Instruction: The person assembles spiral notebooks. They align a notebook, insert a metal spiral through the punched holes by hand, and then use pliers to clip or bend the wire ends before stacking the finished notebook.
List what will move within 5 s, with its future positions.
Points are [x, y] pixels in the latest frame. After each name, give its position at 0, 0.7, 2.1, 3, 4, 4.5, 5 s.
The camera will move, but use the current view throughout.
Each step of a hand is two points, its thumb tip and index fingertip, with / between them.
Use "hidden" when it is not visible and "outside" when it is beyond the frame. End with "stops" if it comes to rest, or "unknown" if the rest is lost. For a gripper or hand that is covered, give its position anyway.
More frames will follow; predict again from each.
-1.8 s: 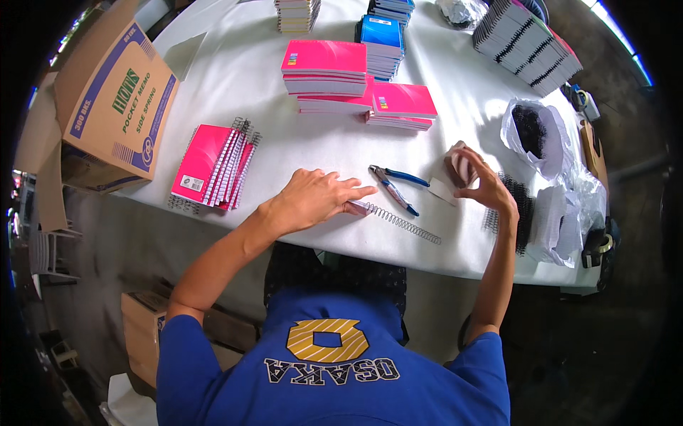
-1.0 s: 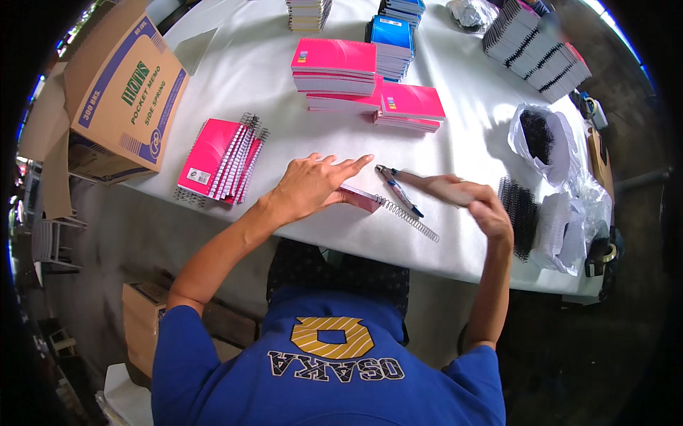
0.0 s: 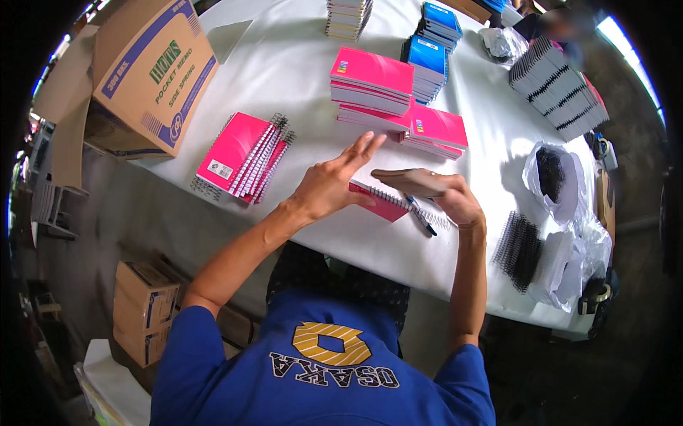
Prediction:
brown leather pad: [409, 182] [377, 180] [459, 192] stops
blue-handled pliers: [420, 213] [420, 213] [373, 205] [407, 203] stops
pink notebook: [371, 200] [374, 202] [351, 161] [253, 142] [230, 148] stops
pink notebook: [438, 126] [438, 126] [438, 126] [438, 126] [455, 136] [348, 203] [346, 200]
metal spiral coil: [403, 206] [381, 198] [363, 163] [233, 141] [211, 141] stops
left hand: [370, 201]/[378, 136] [363, 195]/[344, 133] [334, 183]/[355, 148] [215, 126]/[241, 94] [348, 164]/[319, 95] [373, 220]/[394, 187] [379, 218]/[396, 181]
right hand: [434, 200]/[410, 188] [404, 194]/[384, 183] [365, 221]/[364, 193] [278, 171]/[256, 136] [469, 149]/[477, 154] [396, 217]/[397, 212] [512, 213]/[515, 215]

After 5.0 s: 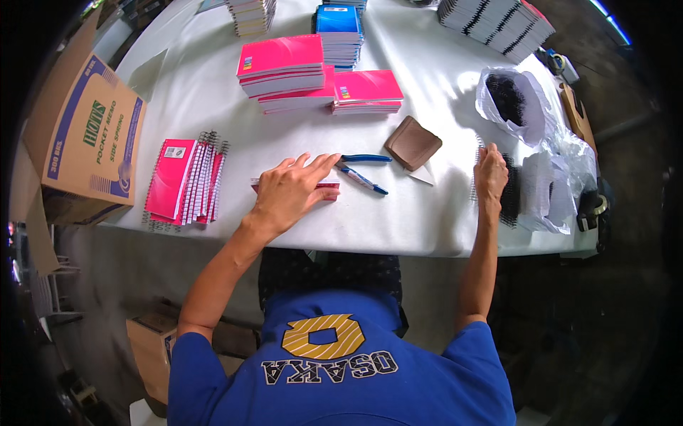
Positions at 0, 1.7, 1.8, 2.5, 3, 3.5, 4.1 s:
brown leather pad: [413, 144] [405, 140] [412, 140] [349, 158] [335, 164] [328, 158] [317, 162]
pink notebook: [296, 189] [298, 192] [297, 193] [305, 187] [309, 184] stops
metal spiral coil: [478, 170] [362, 187] [374, 194] [362, 175] [348, 178] [345, 171] [326, 175]
left hand: [336, 196]/[341, 154] [337, 208]/[344, 174] [336, 205]/[341, 165] [310, 191]/[309, 150] [313, 189]/[306, 148] [311, 180]/[273, 118] [307, 177]/[274, 127]
right hand: [480, 150]/[484, 151] [402, 173]/[405, 151] [411, 165]/[414, 142] [364, 170]/[351, 162] [373, 168]/[344, 165] [347, 164]/[340, 160] [356, 164]/[335, 161]

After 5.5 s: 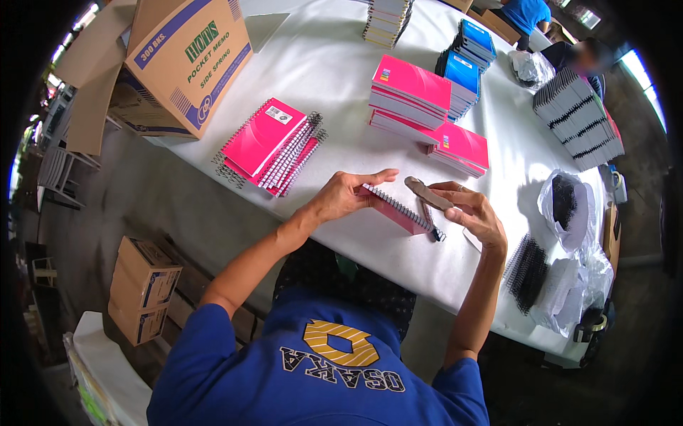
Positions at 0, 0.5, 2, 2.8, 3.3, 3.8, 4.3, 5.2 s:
brown leather pad: [429, 194] [456, 201] [493, 224] stops
blue-handled pliers: [432, 216] [432, 216] [432, 202] [441, 220] stops
pink notebook: [396, 211] [398, 211] [297, 120] [262, 136] stops
pink notebook: [462, 145] [462, 145] [462, 145] [462, 143] [385, 202] [377, 203] stops
metal spiral coil: [404, 211] [404, 206] [276, 106] [243, 126] stops
left hand: [382, 208]/[391, 161] [386, 206]/[397, 186] [311, 145]/[328, 104] [380, 180]/[401, 144] [418, 221]/[436, 186] [409, 218]/[428, 185] [409, 218]/[424, 191] [408, 220]/[424, 196]
right hand: [442, 217]/[431, 194] [461, 222]/[459, 201] [431, 209]/[435, 196] [483, 151]/[485, 157] [413, 220]/[420, 215] [511, 228]/[517, 228] [524, 243]/[526, 244] [531, 219]/[533, 212]

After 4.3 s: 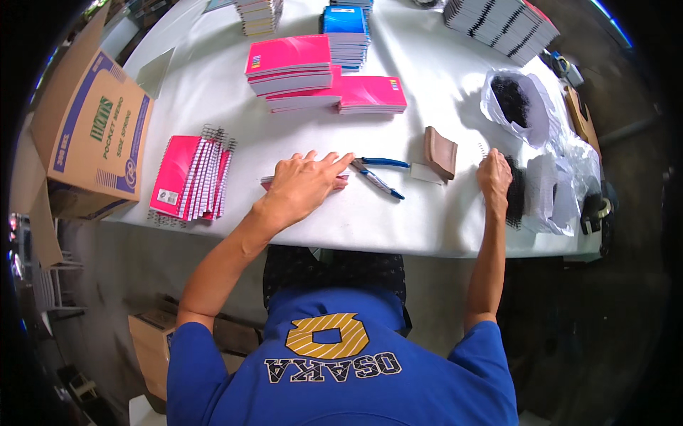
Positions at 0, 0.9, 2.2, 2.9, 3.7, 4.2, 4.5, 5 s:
brown leather pad: [440, 152] [440, 152] [440, 152] [373, 177] [334, 159] [325, 158] [324, 153] [307, 159]
metal spiral coil: [486, 158] [493, 148] [369, 174] [370, 187] [337, 171] [323, 171] stops
left hand: [344, 184]/[348, 150] [344, 186]/[351, 155] [346, 186]/[357, 154] [316, 198]/[326, 147] [316, 186]/[313, 134] [309, 180]/[272, 118] [308, 179]/[275, 128] [305, 178]/[269, 126]
right hand: [487, 157]/[489, 157] [479, 130]/[479, 122] [366, 179]/[363, 167] [388, 184]/[372, 172] [373, 143]/[347, 148] [354, 147]/[341, 151] [350, 148]/[333, 155] [322, 158]/[323, 156]

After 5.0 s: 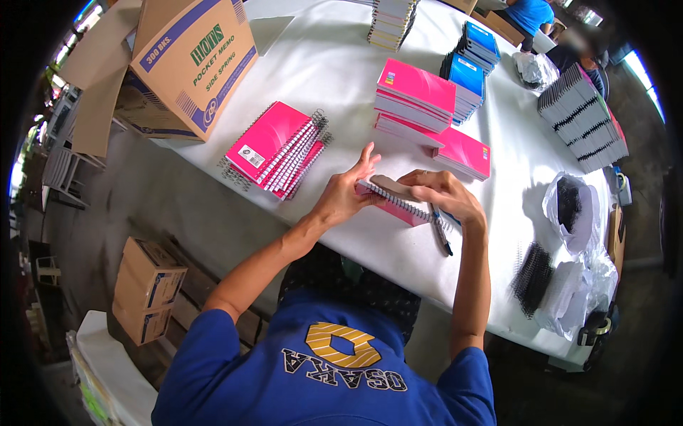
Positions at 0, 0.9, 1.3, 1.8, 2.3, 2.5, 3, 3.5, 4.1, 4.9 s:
brown leather pad: [397, 189] [505, 216] stops
blue-handled pliers: [443, 224] [443, 224] [401, 211] [397, 220] [443, 212] stops
pink notebook: [392, 204] [390, 204] [393, 169] [377, 168] [299, 136] [260, 117] [270, 139] stops
pink notebook: [464, 151] [464, 151] [464, 151] [464, 151] [464, 151] [464, 151] [471, 154] [482, 151] [402, 208] [390, 195]
metal spiral coil: [404, 206] [398, 195] [397, 172] [389, 172] [290, 112] [241, 113] [247, 130] stops
left hand: [380, 201]/[370, 141] [380, 202]/[391, 183] [380, 189]/[390, 155] [379, 188]/[387, 153] [238, 128]/[296, 82] [235, 81]/[250, 79] [269, 131]/[273, 110] [378, 144]/[388, 93] [414, 204]/[402, 134] [409, 210]/[423, 188]
right hand: [411, 194]/[404, 190] [444, 227]/[460, 205] [393, 230]/[397, 200] [403, 218]/[389, 208] [328, 166]/[334, 135] [269, 150]/[247, 124] [489, 153]/[503, 160] [499, 158]/[503, 163] [416, 214]/[420, 209] [533, 223]/[536, 217]

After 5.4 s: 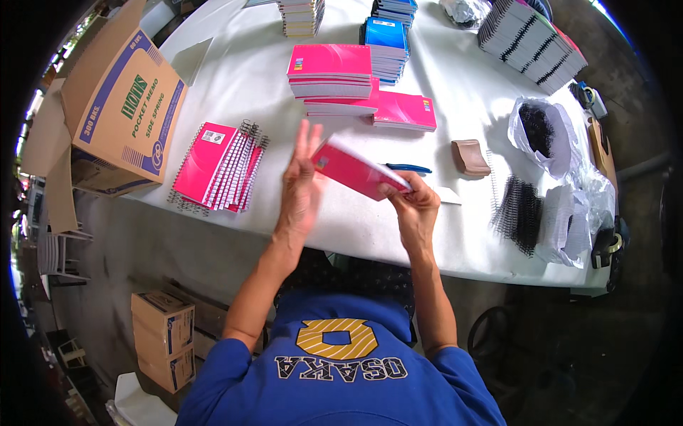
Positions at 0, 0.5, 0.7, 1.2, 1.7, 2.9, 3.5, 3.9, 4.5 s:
pink notebook: [361, 170] [340, 184] [343, 184] stops
metal spiral coil: [493, 186] [493, 192] [493, 193] [480, 171] [407, 185] [492, 215] [483, 212] [492, 205] [492, 205]
metal spiral coil: hidden hidden hidden hidden [450, 224] [494, 235] [490, 237] [500, 223] [502, 222]
left hand: [302, 161]/[307, 122] [358, 189]/[380, 161] [365, 189]/[378, 156] [372, 193]/[380, 165] [370, 191]/[383, 168] [364, 189]/[381, 163] [351, 189]/[379, 162] [353, 190]/[379, 162] [364, 189]/[380, 162]
right hand: [376, 188]/[389, 165] [489, 153]/[488, 145] [486, 156]/[491, 156] [455, 164]/[455, 153] [398, 191]/[398, 179] [456, 225]/[472, 207] [484, 191]/[498, 184] [515, 169]/[510, 169] [527, 163]/[517, 161]

